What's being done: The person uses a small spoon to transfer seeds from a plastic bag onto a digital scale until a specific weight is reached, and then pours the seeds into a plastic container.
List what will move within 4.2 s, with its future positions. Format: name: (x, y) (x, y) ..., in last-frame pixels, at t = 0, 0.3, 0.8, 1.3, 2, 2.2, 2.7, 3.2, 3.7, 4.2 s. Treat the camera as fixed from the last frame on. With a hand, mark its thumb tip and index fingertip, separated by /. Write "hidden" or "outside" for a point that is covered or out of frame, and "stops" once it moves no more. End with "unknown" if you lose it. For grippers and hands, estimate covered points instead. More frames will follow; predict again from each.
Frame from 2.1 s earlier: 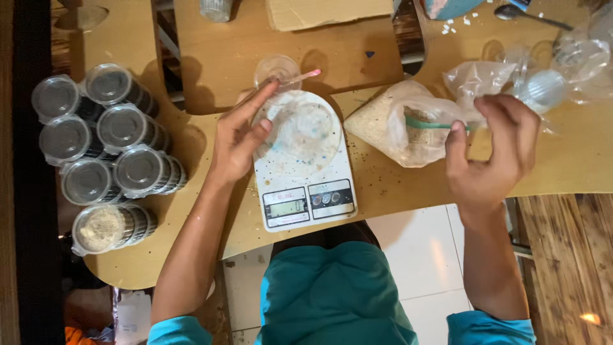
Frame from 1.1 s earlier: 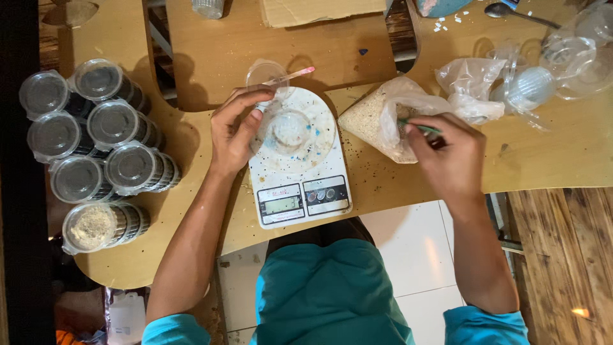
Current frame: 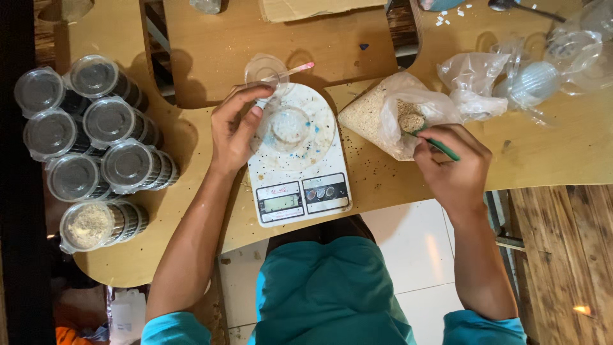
green plastic spoon: (431, 140) (442, 146) (362, 150) (302, 141) (409, 132) (435, 139) (390, 142) (386, 132) (420, 142) (417, 140)
left hand: (260, 107)/(273, 92) (260, 107)/(270, 89) (258, 110)/(270, 91) (257, 110)/(269, 95) (253, 105)/(230, 60) (252, 102)/(227, 63) (252, 102)/(234, 69) (251, 104)/(233, 69) (253, 103)/(237, 70) (254, 105)/(243, 75)
right hand: (422, 137)/(418, 135) (435, 144)/(429, 139) (346, 144)/(346, 148) (305, 139)/(292, 138) (401, 135)/(393, 120) (426, 134)/(426, 128) (383, 141)/(380, 134) (382, 129)/(379, 124) (415, 143)/(407, 137) (401, 137)/(403, 131)

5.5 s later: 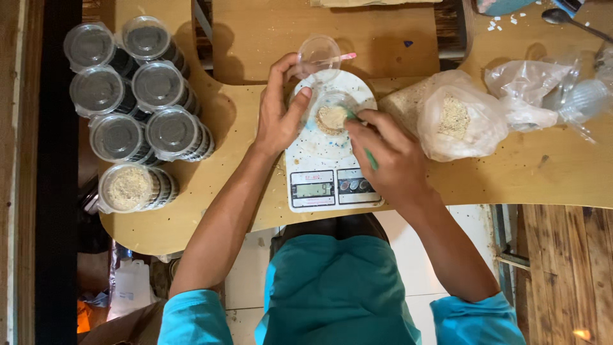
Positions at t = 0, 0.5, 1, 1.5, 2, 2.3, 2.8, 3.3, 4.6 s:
green plastic spoon: (355, 132) (471, 143) (461, 135) (467, 137) (489, 147) (448, 144) (353, 133) (450, 135) (467, 138)
right hand: (354, 131)/(348, 121) (458, 139)/(457, 126) (449, 137)/(443, 129) (456, 136)/(452, 130) (473, 139)/(472, 138) (430, 136)/(430, 134) (353, 131)/(341, 124) (436, 128)/(435, 115) (459, 133)/(455, 126)

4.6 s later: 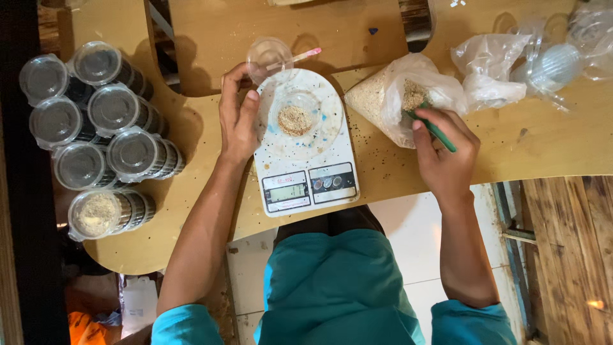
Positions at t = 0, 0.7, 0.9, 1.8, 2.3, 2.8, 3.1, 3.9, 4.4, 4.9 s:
green plastic spoon: (429, 124) (438, 139) (416, 137) (334, 130) (440, 132) (420, 127) (425, 125) (407, 148) (317, 134) (446, 138)
right hand: (420, 120)/(416, 114) (424, 133)/(421, 124) (399, 134)/(398, 123) (332, 131)/(320, 117) (431, 125)/(428, 124) (411, 116)/(408, 113) (418, 123)/(414, 115) (393, 142)/(390, 130) (311, 135)/(300, 125) (435, 132)/(426, 127)

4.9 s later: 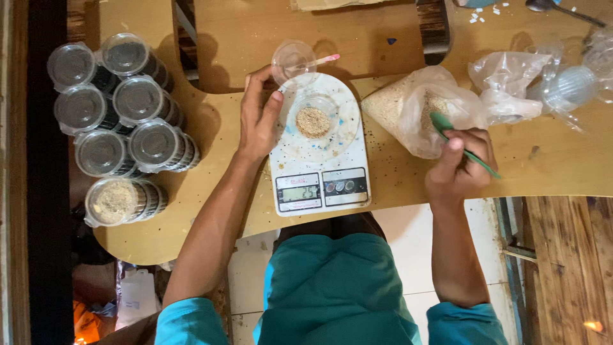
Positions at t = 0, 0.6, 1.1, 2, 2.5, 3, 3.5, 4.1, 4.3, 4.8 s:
green plastic spoon: (463, 147) (440, 136) (443, 135) (405, 151) (352, 138) (455, 143) (440, 139) (454, 140) (461, 144) (388, 149)
left hand: (277, 92)/(280, 66) (280, 93)/(291, 70) (279, 93)/(292, 73) (275, 96)/(288, 73) stops
right hand: (452, 140)/(443, 135) (432, 121)/(427, 122) (436, 127)/(431, 123) (393, 145)/(391, 136) (348, 136)/(339, 122) (449, 132)/(437, 138) (429, 124)/(424, 122) (445, 133)/(444, 125) (452, 138)/(451, 130) (374, 143)/(378, 132)

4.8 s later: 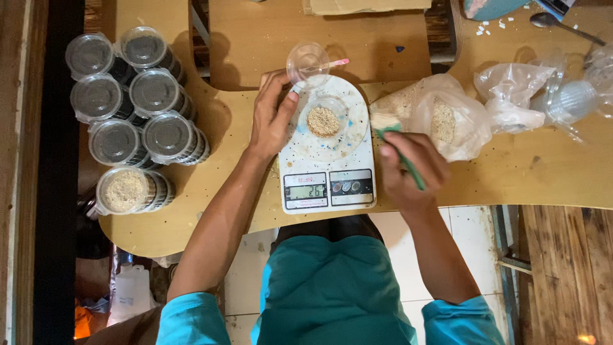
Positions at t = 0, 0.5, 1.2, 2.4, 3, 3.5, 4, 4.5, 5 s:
green plastic spoon: (398, 150) (359, 138) (465, 150) (456, 148) (437, 155) (342, 136) (436, 141) (458, 133) (460, 133)
right hand: (385, 145)/(389, 134) (355, 136)/(348, 124) (459, 131)/(441, 146) (442, 139)/(445, 132) (421, 146)/(424, 139) (335, 134)/(333, 124) (435, 126)/(439, 113) (468, 128)/(461, 113) (453, 130)/(444, 109)

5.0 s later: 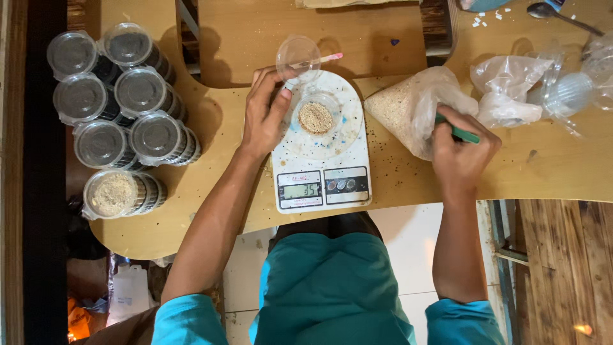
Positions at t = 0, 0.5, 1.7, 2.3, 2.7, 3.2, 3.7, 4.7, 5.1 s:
green plastic spoon: (455, 129) (474, 128) (366, 116) (431, 127) (471, 130) (452, 125) (471, 124) (439, 111) (365, 109)
left hand: (285, 90)/(297, 75) (284, 91)/(296, 75) (284, 92)/(295, 76) (283, 91)/(296, 76) (284, 90)/(296, 77) (290, 89)/(303, 74) (276, 85)/(296, 76) stops
right hand: (448, 126)/(439, 105) (464, 124)/(460, 104) (356, 115)/(345, 98) (422, 111)/(417, 96) (472, 125)/(469, 106) (446, 118)/(437, 105) (452, 121)/(447, 105) (424, 113)/(416, 95) (353, 108)/(344, 92)

